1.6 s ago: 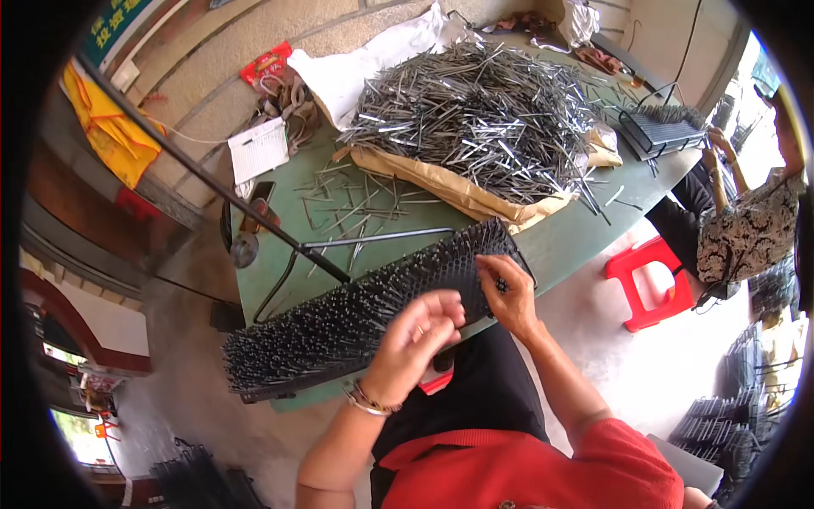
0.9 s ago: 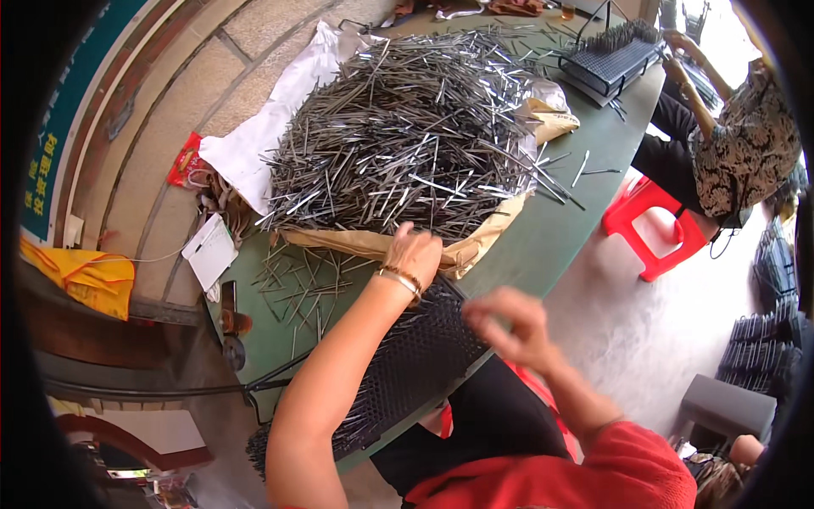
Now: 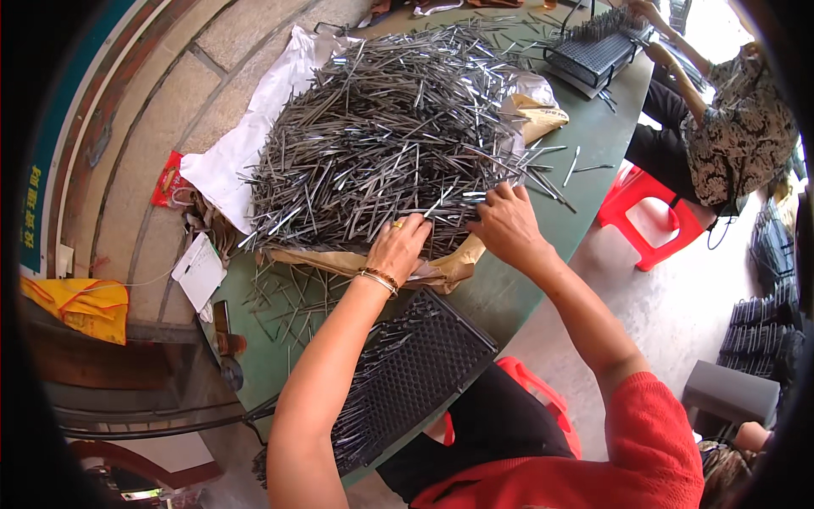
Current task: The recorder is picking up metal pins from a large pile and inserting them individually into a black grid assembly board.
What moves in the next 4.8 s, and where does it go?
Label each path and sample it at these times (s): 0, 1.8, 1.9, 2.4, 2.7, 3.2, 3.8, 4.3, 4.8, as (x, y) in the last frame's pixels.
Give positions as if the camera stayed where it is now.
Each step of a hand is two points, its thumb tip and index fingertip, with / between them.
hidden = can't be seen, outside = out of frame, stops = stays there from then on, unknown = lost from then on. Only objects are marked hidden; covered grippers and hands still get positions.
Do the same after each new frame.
bundle of metal pins: hidden hidden hidden hidden (429, 227) (418, 233) (355, 187) (337, 193) (326, 205)
left hand: (416, 260)/(427, 227) (415, 251)/(434, 231) (415, 246)/(434, 230) (412, 252)/(432, 235) (414, 245)/(430, 236) (416, 252)/(425, 226) (383, 187)/(378, 180) (299, 173)/(307, 171) (329, 182)/(328, 182)
right hand: (472, 228)/(486, 216) (522, 229)/(521, 224) (522, 229)/(521, 224) (521, 229)/(520, 224) (522, 229)/(521, 224) (523, 230)/(521, 226) (521, 230)/(520, 226) (437, 159)/(426, 149) (373, 172)/(353, 177)

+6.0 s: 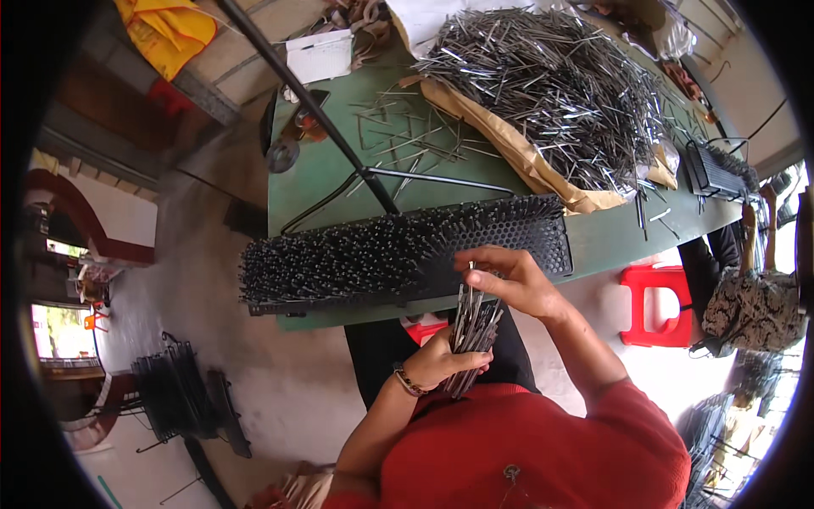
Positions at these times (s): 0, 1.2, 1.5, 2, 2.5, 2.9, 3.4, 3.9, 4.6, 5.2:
left hand: (487, 357)/(490, 339) (481, 341)/(485, 324) (477, 342)/(477, 322) (478, 347)/(481, 325) (479, 348)/(482, 325) (486, 354)/(491, 329) (484, 337)/(491, 317) (482, 333)/(491, 314) stops
right hand: (475, 270)/(464, 258) (490, 209)/(488, 199) (476, 213)/(477, 201) (470, 229)/(463, 214) (468, 273)/(471, 258) (475, 283)/(469, 273) (504, 207)/(503, 192) (504, 212)/(505, 199) (490, 223)/(488, 209) (489, 228)/(487, 219)

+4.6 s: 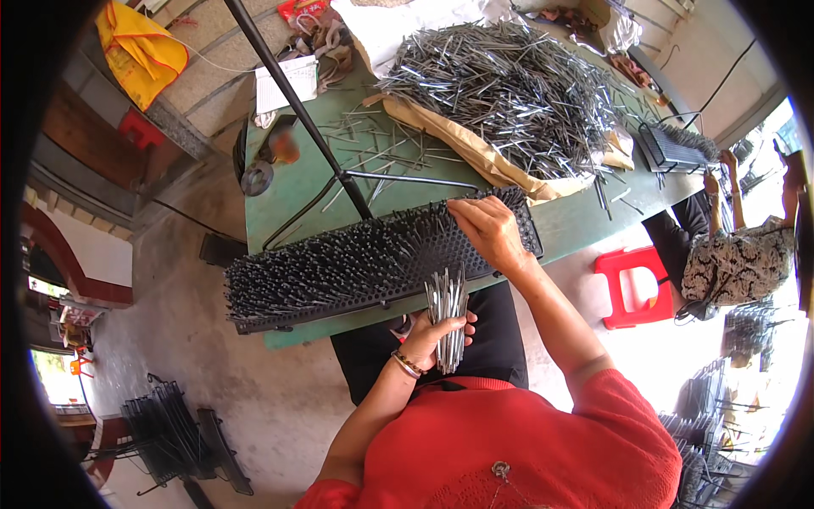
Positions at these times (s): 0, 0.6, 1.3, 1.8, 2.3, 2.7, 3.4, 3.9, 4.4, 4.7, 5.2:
right hand: (458, 217)/(454, 204) (457, 223)/(455, 214) (445, 225)/(447, 217) (449, 219)/(453, 211) (452, 227)/(455, 219) (463, 260)/(466, 253) (487, 197)/(491, 190) (472, 211)/(473, 196) (468, 211)/(468, 200) (482, 211)/(484, 202) (479, 260)/(477, 264)

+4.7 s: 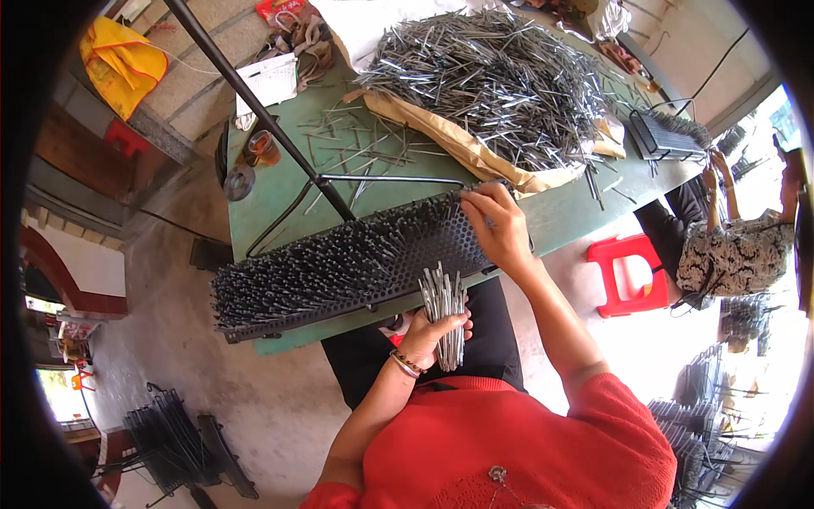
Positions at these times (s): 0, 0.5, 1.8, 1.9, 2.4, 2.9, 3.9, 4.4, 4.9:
few thin metal pins: hidden hidden hidden hidden (466, 297) (490, 224) hidden hidden hidden
right hand: (467, 208)/(469, 198) (466, 259)/(465, 263) (466, 263)/(471, 263) (461, 278)/(465, 284) (467, 275)/(465, 282) (504, 203)/(499, 203) (487, 189)/(484, 181) (483, 194)/(479, 188) (481, 206)/(480, 197)

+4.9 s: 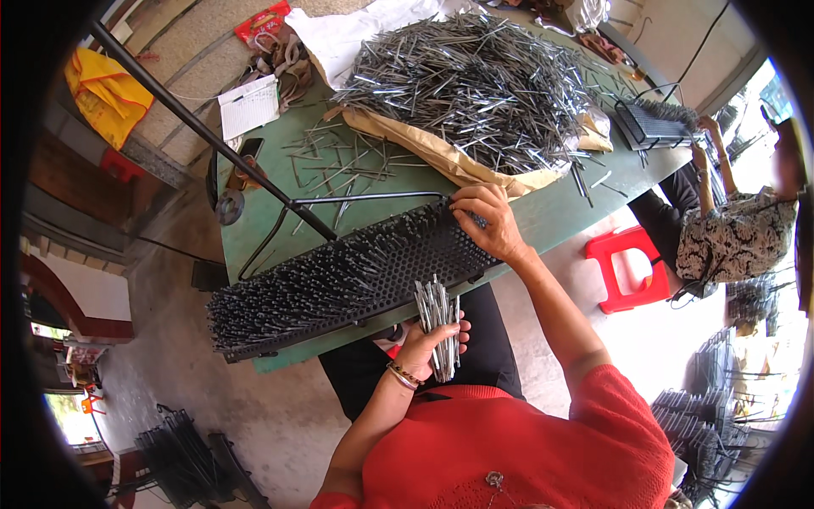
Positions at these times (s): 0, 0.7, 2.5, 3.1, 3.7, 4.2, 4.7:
right hand: (460, 216)/(458, 207) (464, 212)/(460, 201) (490, 200)/(491, 198) (485, 190)/(487, 180) (482, 200)/(482, 191) (478, 199)/(477, 191) (475, 208)/(469, 194)

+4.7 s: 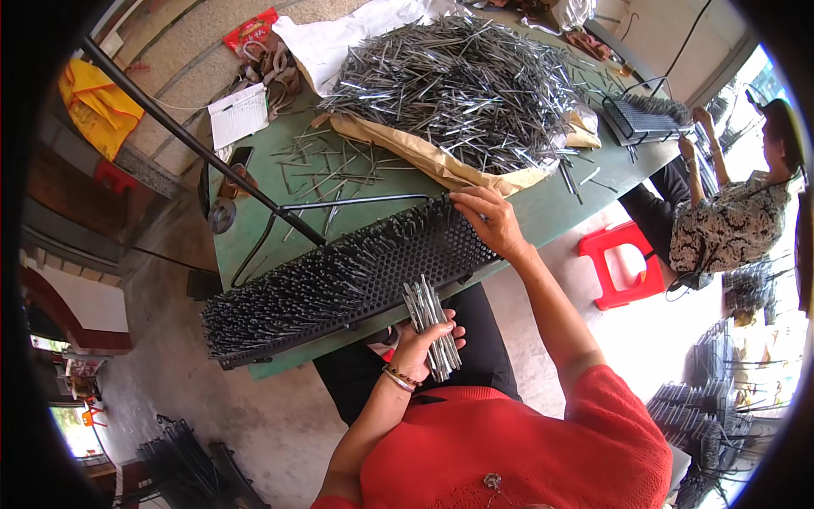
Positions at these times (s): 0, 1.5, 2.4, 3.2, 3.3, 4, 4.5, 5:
left hand: (449, 326)/(452, 313) (438, 317)/(442, 305) stops
right hand: (462, 208)/(455, 195) (440, 288)/(442, 278) (429, 214)/(429, 202) (419, 234)/(412, 221) (421, 233)/(415, 221) (438, 256)/(439, 257) (439, 203)/(441, 196) (433, 213)/(437, 207)

